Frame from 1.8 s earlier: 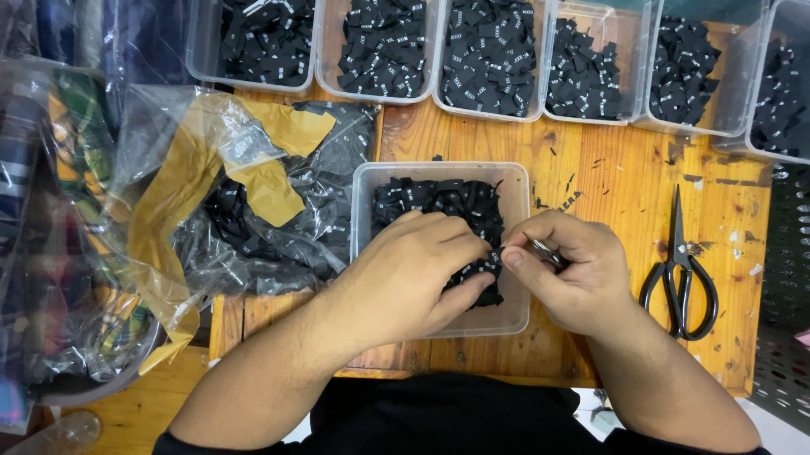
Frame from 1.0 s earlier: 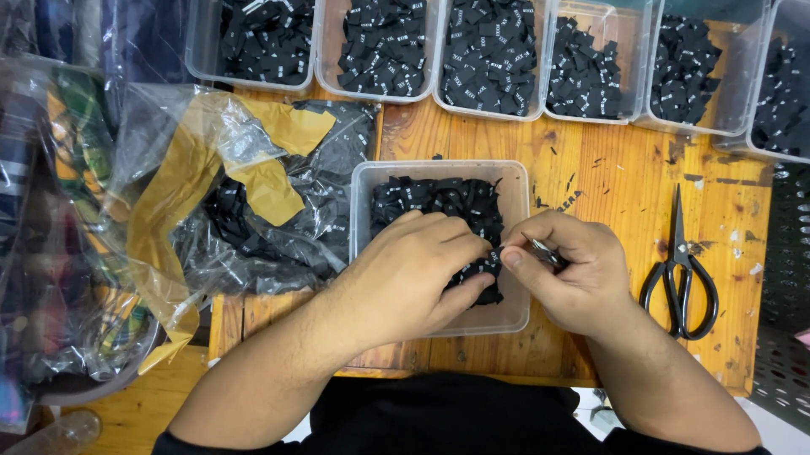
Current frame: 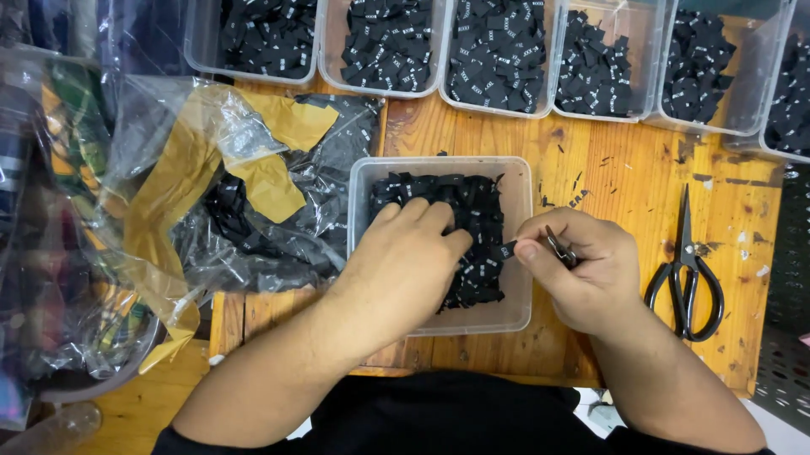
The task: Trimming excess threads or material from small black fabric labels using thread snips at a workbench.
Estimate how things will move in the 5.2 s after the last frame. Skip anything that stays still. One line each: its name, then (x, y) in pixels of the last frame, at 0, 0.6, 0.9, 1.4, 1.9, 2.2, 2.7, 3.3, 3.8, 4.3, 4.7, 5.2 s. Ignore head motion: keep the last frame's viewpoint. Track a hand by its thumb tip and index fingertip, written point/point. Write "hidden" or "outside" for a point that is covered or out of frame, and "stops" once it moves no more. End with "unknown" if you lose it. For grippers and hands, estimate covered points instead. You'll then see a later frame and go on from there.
black metal thread snips: (561, 248) (574, 236) (564, 240) (560, 239) (570, 226) (555, 206) (559, 197) (550, 200) (557, 199) (563, 239) (537, 275) (529, 306)
small black fabric label: hidden hidden hidden hidden hidden hidden hidden hidden hidden (481, 233) (487, 248) (497, 251)
left hand: (442, 261)/(453, 250) (466, 232)/(474, 222) (467, 233)/(475, 202) (471, 244)/(479, 205) (464, 234)/(483, 217) (442, 239)/(465, 208) (407, 253)/(435, 258) (408, 247)/(430, 251) (456, 222)/(462, 251) (468, 220)/(469, 250) (471, 228)/(475, 257) (502, 267)/(496, 239)
right hand: (522, 244)/(519, 249) (533, 230)/(530, 236) (524, 238)/(524, 236) (517, 240)/(519, 235) (531, 221)/(530, 213) (516, 208)/(529, 188) (533, 184)/(540, 170) (527, 188)/(529, 175) (527, 189)/(533, 173) (520, 227)/(525, 210) (497, 243)/(496, 237) (516, 246)/(516, 235)

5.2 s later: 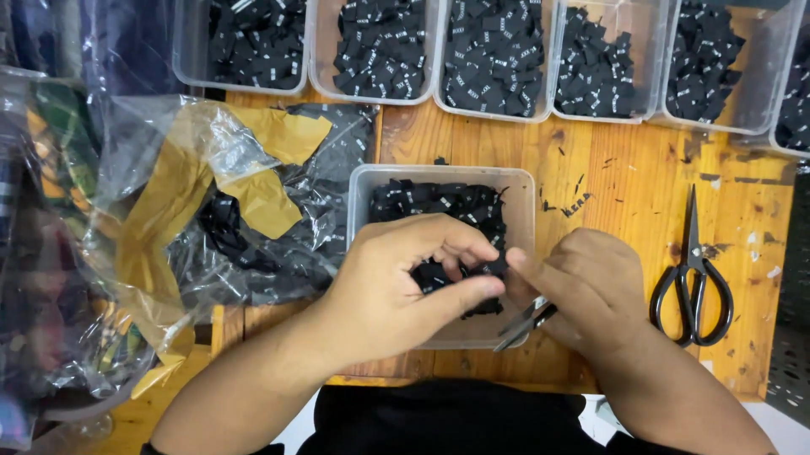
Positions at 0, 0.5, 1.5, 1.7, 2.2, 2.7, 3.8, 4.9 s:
black metal thread snips: (529, 321) (559, 256) (525, 267) (521, 268) (514, 272) stops
small black fabric label: (495, 267) (480, 242) (462, 244) (461, 247) (463, 255) stops
left hand: (499, 286)/(493, 257) (472, 250)/(483, 227) (459, 246)/(460, 253) (457, 248)/(459, 254) (456, 255)/(459, 258) (458, 258)/(459, 260) stops
right hand: (515, 258)/(514, 249) (573, 270)/(523, 236) (519, 284)/(495, 249) (512, 286)/(490, 256) (505, 292)/(484, 261) stops

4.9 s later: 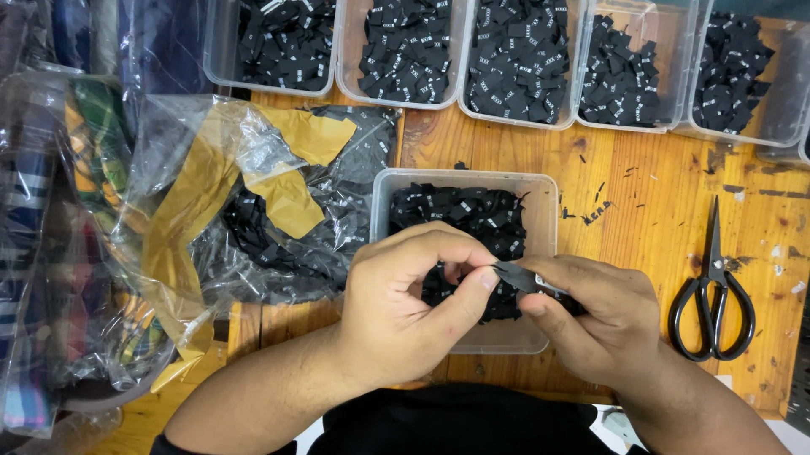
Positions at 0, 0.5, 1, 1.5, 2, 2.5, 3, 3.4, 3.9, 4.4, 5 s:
black metal thread snips: (539, 283) (541, 284) (544, 287) (544, 288) (543, 289) (543, 288) (543, 289) (548, 285) (564, 275) (561, 274) (556, 279)
left hand: (489, 269)/(490, 269) (490, 268)/(493, 272) (492, 272)/(496, 274) (496, 277)/(498, 278) (497, 278)/(499, 278) (497, 278)/(499, 277) (497, 279)/(502, 276) (499, 278)/(504, 277) (485, 270)/(477, 245) (481, 270)/(472, 264) (494, 276)/(481, 251)
right hand: (525, 303)/(512, 270) (525, 304)/(512, 272) (527, 304)/(515, 269) (526, 307)/(518, 265) (526, 307)/(516, 269) (524, 306)/(519, 269) (525, 304)/(520, 269) (533, 300)/(522, 272) (547, 289)/(535, 256) (545, 285)/(533, 257) (543, 295)/(527, 262)

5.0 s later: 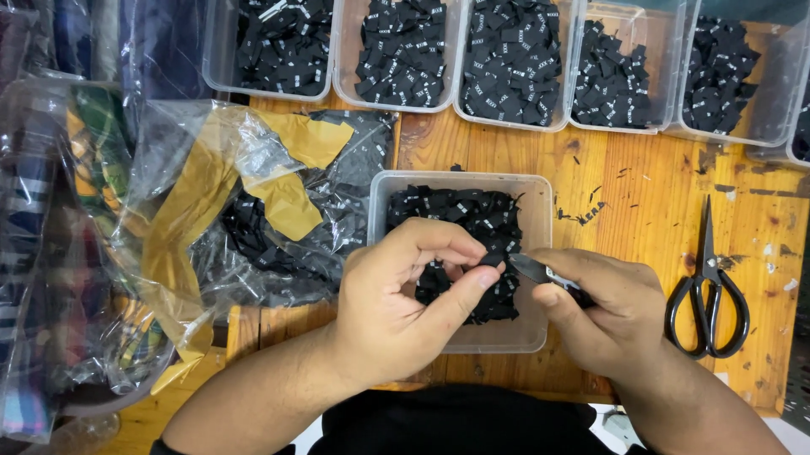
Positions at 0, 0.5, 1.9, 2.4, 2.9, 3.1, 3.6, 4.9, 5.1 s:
black metal thread snips: (551, 277) (546, 278) (538, 287) stops
left hand: (490, 274)/(477, 250) (489, 268)/(490, 259) (485, 277)/(487, 278) (486, 277)/(488, 278) (486, 277)/(488, 278) (487, 276)/(489, 278) (483, 270)/(484, 275) stops
right hand: (538, 293)/(522, 261) (536, 297)/(520, 260) (524, 304)/(512, 269) stops

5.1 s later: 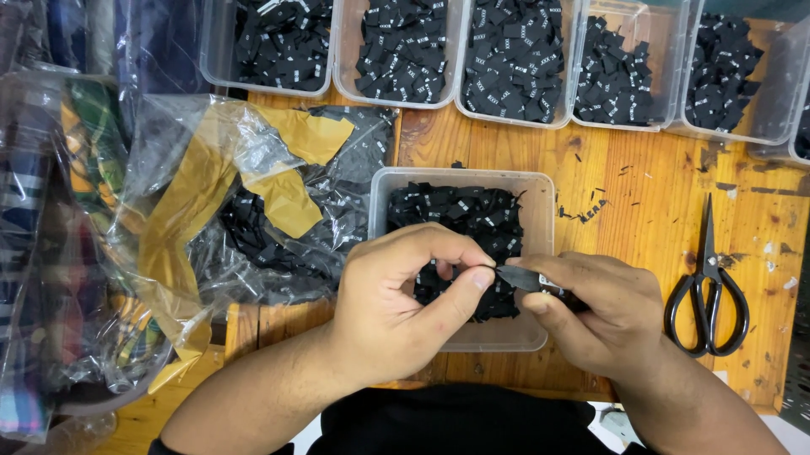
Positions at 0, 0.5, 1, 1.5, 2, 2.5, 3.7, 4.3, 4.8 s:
black metal thread snips: (542, 282) (541, 282) (546, 281) (552, 270) (553, 265) (559, 264) (538, 281) stops
small black fabric label: (494, 267) (493, 267) (492, 266) (478, 256) (488, 263) (479, 269) (491, 268) stops
left hand: (483, 267)/(483, 271) (485, 269)/(485, 272) (484, 269)/(485, 269) (472, 265)/(468, 264) (459, 254)/(490, 244) (467, 261)/(480, 247) (484, 271)/(490, 268) stops
right hand: (526, 299)/(518, 262) (527, 299)/(516, 264) (531, 296)/(517, 264) (538, 287)/(524, 252) (540, 281)/(528, 244) (548, 280)/(533, 240) (526, 300)/(507, 263) stops

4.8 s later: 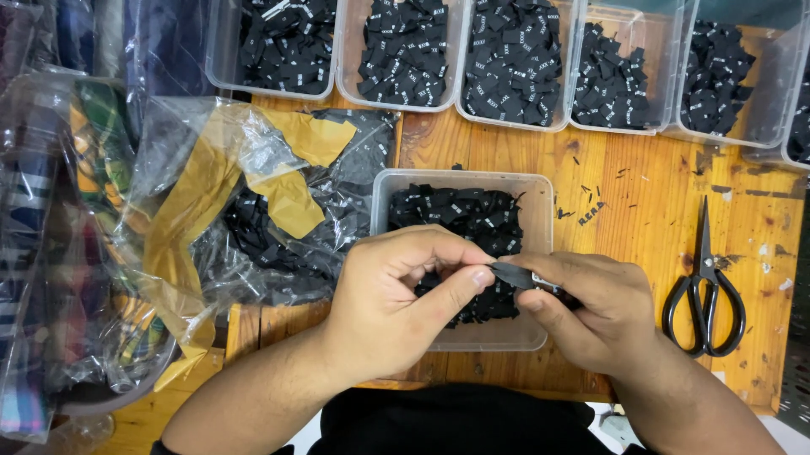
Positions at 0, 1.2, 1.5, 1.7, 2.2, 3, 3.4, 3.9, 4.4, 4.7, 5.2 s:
black metal thread snips: (534, 279) (537, 277) (536, 277) (537, 277) (541, 276) (534, 279) (533, 280) (534, 281) (540, 277) (554, 266) (555, 263)
left hand: (484, 271)/(490, 266) (483, 268)/(489, 258) (484, 269)/(490, 260) (484, 269)/(490, 260) (484, 268)/(489, 261) (486, 274)/(490, 271) (486, 275)/(490, 274) (487, 275)/(490, 275) (483, 271)/(492, 266) (478, 267)/(484, 231) (465, 257)/(473, 263)
right hand: (522, 300)/(505, 262) (523, 293)/(506, 262) (523, 293)/(507, 262) (522, 293)/(508, 262) (528, 291)/(509, 260) (520, 299)/(507, 261) (520, 300)/(507, 262) (520, 295)/(505, 265) (529, 295)/(510, 261) (541, 286)/(526, 244) (546, 279)/(527, 240)

